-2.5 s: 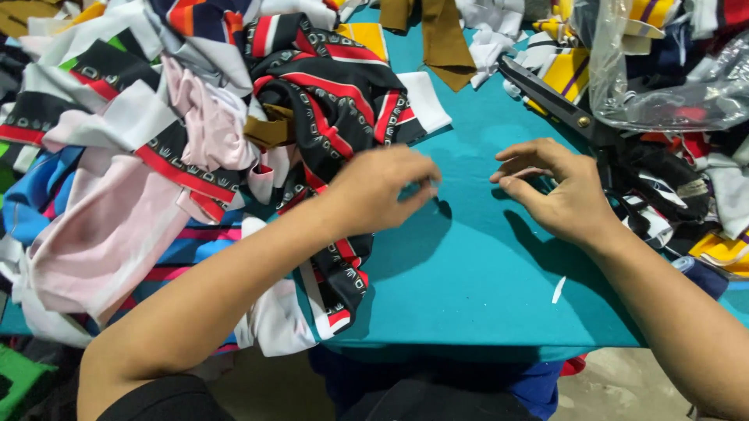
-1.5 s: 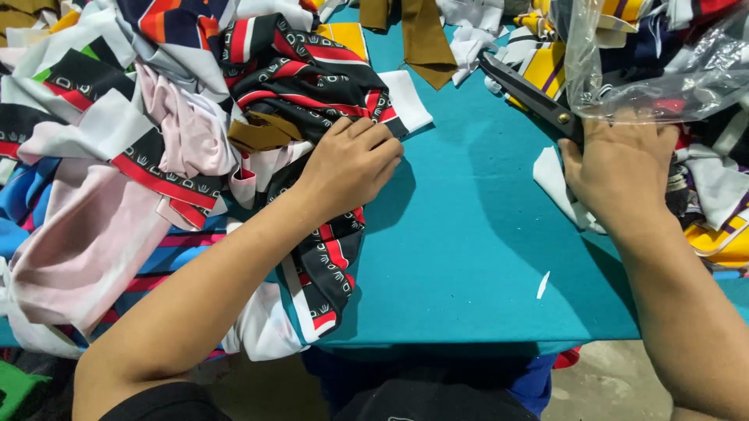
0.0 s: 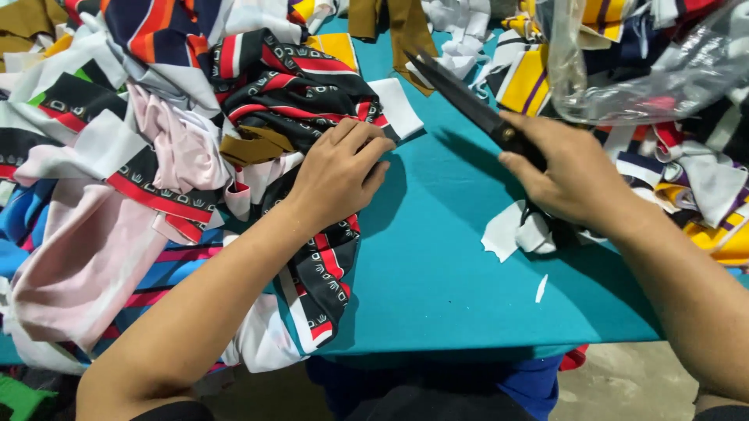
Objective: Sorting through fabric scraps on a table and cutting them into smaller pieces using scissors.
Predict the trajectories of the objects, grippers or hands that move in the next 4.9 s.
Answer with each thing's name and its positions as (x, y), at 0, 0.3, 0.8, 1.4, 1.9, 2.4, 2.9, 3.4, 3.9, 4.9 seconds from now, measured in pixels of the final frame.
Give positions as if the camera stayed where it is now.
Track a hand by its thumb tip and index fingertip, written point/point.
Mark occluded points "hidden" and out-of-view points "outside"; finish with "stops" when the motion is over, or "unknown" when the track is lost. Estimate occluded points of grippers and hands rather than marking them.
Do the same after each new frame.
black tailor's scissors: (503, 132) (492, 148) stops
black and red printed fabric strip with white ends: (159, 191) (159, 191) (159, 191) (159, 191) (159, 191) (251, 189) (355, 194) (477, 147) (410, 164) (468, 120)
left hand: (387, 160)/(389, 148) (387, 160)/(387, 154) (366, 241)/(366, 223) (255, 281)/(250, 264) (132, 205)/(113, 191) (265, 210)/(252, 220) (442, 226)/(457, 218) (436, 199)/(434, 195) (396, 88)/(416, 114) (487, 128)/(470, 183)
right hand: (503, 160)/(499, 112) (498, 173)/(499, 136) (502, 178)/(499, 144) (449, 228)/(433, 196) (412, 222)/(373, 229) (478, 204)/(455, 145) (438, 266)/(426, 214) (558, 144)/(539, 117) (466, 235)/(448, 242) (483, 183)/(474, 146)

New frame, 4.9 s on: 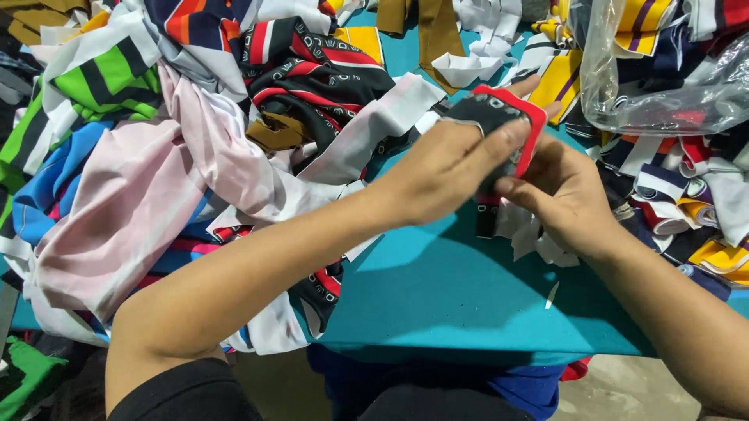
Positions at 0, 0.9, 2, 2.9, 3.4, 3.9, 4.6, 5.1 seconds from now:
black and red printed fabric strip with white ends: (497, 123) (495, 184) (495, 190) (487, 217) (484, 213) (486, 210) (461, 168) (464, 227)
left hand: (521, 132)/(496, 186) (475, 197)/(511, 182) (470, 163)/(488, 129) (451, 185)/(493, 176) (460, 180)/(496, 165) (466, 176)/(511, 165) (399, 130)/(421, 44) (475, 219)/(482, 203)
right hand: (507, 187)/(500, 150) (521, 211)/(480, 175) (504, 210)/(487, 196) (484, 229)/(469, 206) (489, 224)/(472, 197) (474, 223)/(484, 233) (503, 206)/(478, 181) (476, 231)/(466, 233)

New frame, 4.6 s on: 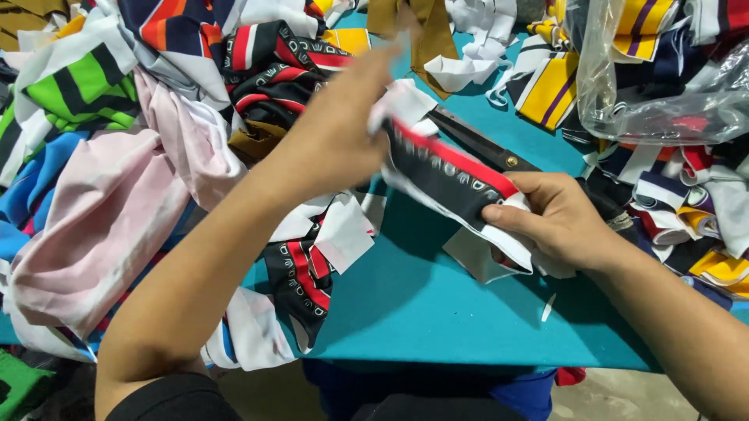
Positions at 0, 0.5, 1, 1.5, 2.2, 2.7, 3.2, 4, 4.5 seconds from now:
black and red printed fabric strip with white ends: (451, 178) (454, 239) (431, 230) (430, 234) (413, 205) (381, 208) (430, 213) (452, 200) (446, 202)
left hand: (386, 139)/(407, 49) (464, 233)/(472, 215) (417, 213)/(422, 221) (415, 220)/(431, 206) (355, 165)/(362, 170) (327, 165)/(317, 168) (440, 204)/(454, 210) (469, 184)/(460, 188) (462, 197)/(433, 201)
right hand: (494, 217)/(470, 190) (467, 242)/(457, 244) (494, 239)/(469, 230) (508, 210)/(494, 183) (495, 224)/(486, 211) (460, 234)/(456, 198) (475, 208)/(470, 188) (489, 200)/(483, 175) (530, 168)/(522, 159)

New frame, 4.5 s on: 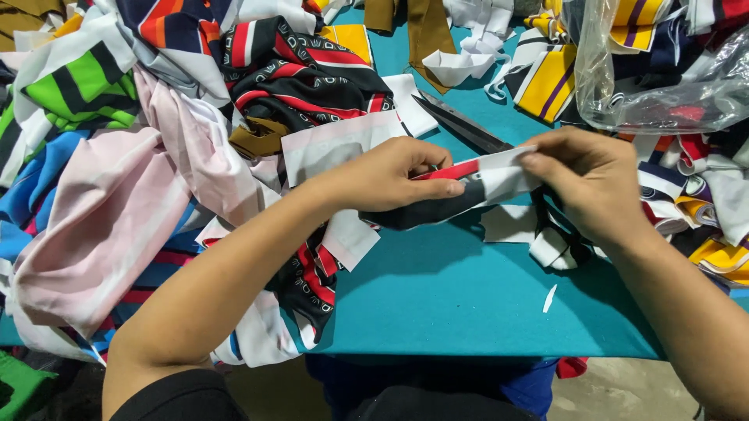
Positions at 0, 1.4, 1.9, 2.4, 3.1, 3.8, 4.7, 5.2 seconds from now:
black and red printed fabric strip with white ends: (445, 196) (480, 179) (489, 204) (502, 205) (495, 211) (400, 221) (446, 215) (445, 218)
left hand: (460, 190)/(432, 195) (381, 164)/(361, 161) (380, 221)/(381, 196) (408, 251)/(414, 220) (389, 200)/(392, 187) (383, 197)/(394, 185) (401, 211)/(405, 197) (401, 209)/(404, 203)
right hand: (527, 161)/(519, 152) (621, 180)/(620, 176) (619, 177)/(622, 170) (627, 186)/(635, 164) (624, 183)/(630, 156) (406, 211)/(394, 191) (544, 173)/(515, 135) (476, 228)/(470, 186)

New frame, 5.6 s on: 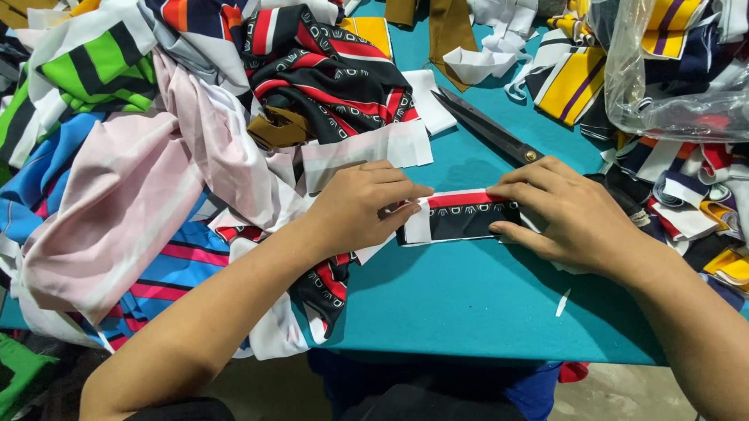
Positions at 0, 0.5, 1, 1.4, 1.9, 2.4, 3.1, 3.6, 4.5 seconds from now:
black and red printed fabric strip with white ends: (462, 216) (466, 224) (463, 223) (463, 222) (466, 222) (469, 218) (500, 198) (463, 215) (469, 217)
left hand: (421, 207)/(431, 194) (418, 216)/(425, 207) (408, 205)/(424, 204) (411, 207)/(423, 205) (412, 213)/(425, 213) (414, 213)/(431, 208) (434, 247)/(448, 241) (431, 202)/(449, 199) (467, 242)/(457, 191)
right hand: (497, 234)/(488, 192) (506, 209)/(495, 185) (505, 215)/(496, 193) (513, 209)/(518, 204) (516, 203)/(515, 193) (516, 205)/(512, 182) (545, 172)/(537, 155) (479, 204)/(470, 183) (473, 240)/(459, 194)

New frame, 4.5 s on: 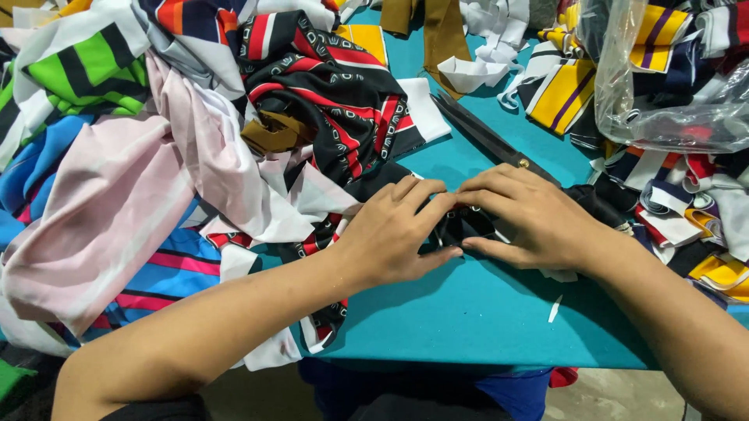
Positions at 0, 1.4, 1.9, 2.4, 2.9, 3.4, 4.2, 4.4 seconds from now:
left hand: (460, 249)/(451, 199) (433, 224)/(446, 221) (426, 217)/(447, 216) (426, 225)/(444, 230) (437, 245)/(462, 238) (433, 232)/(448, 226) (439, 237)/(463, 207) (435, 230)/(452, 214)
right hand: (467, 248)/(452, 202) (486, 204)/(482, 200) (488, 208)/(483, 201) (486, 210)/(488, 209) (483, 216)/(486, 207) (462, 237)/(459, 237) (465, 235)/(466, 228) (465, 234)/(462, 219)

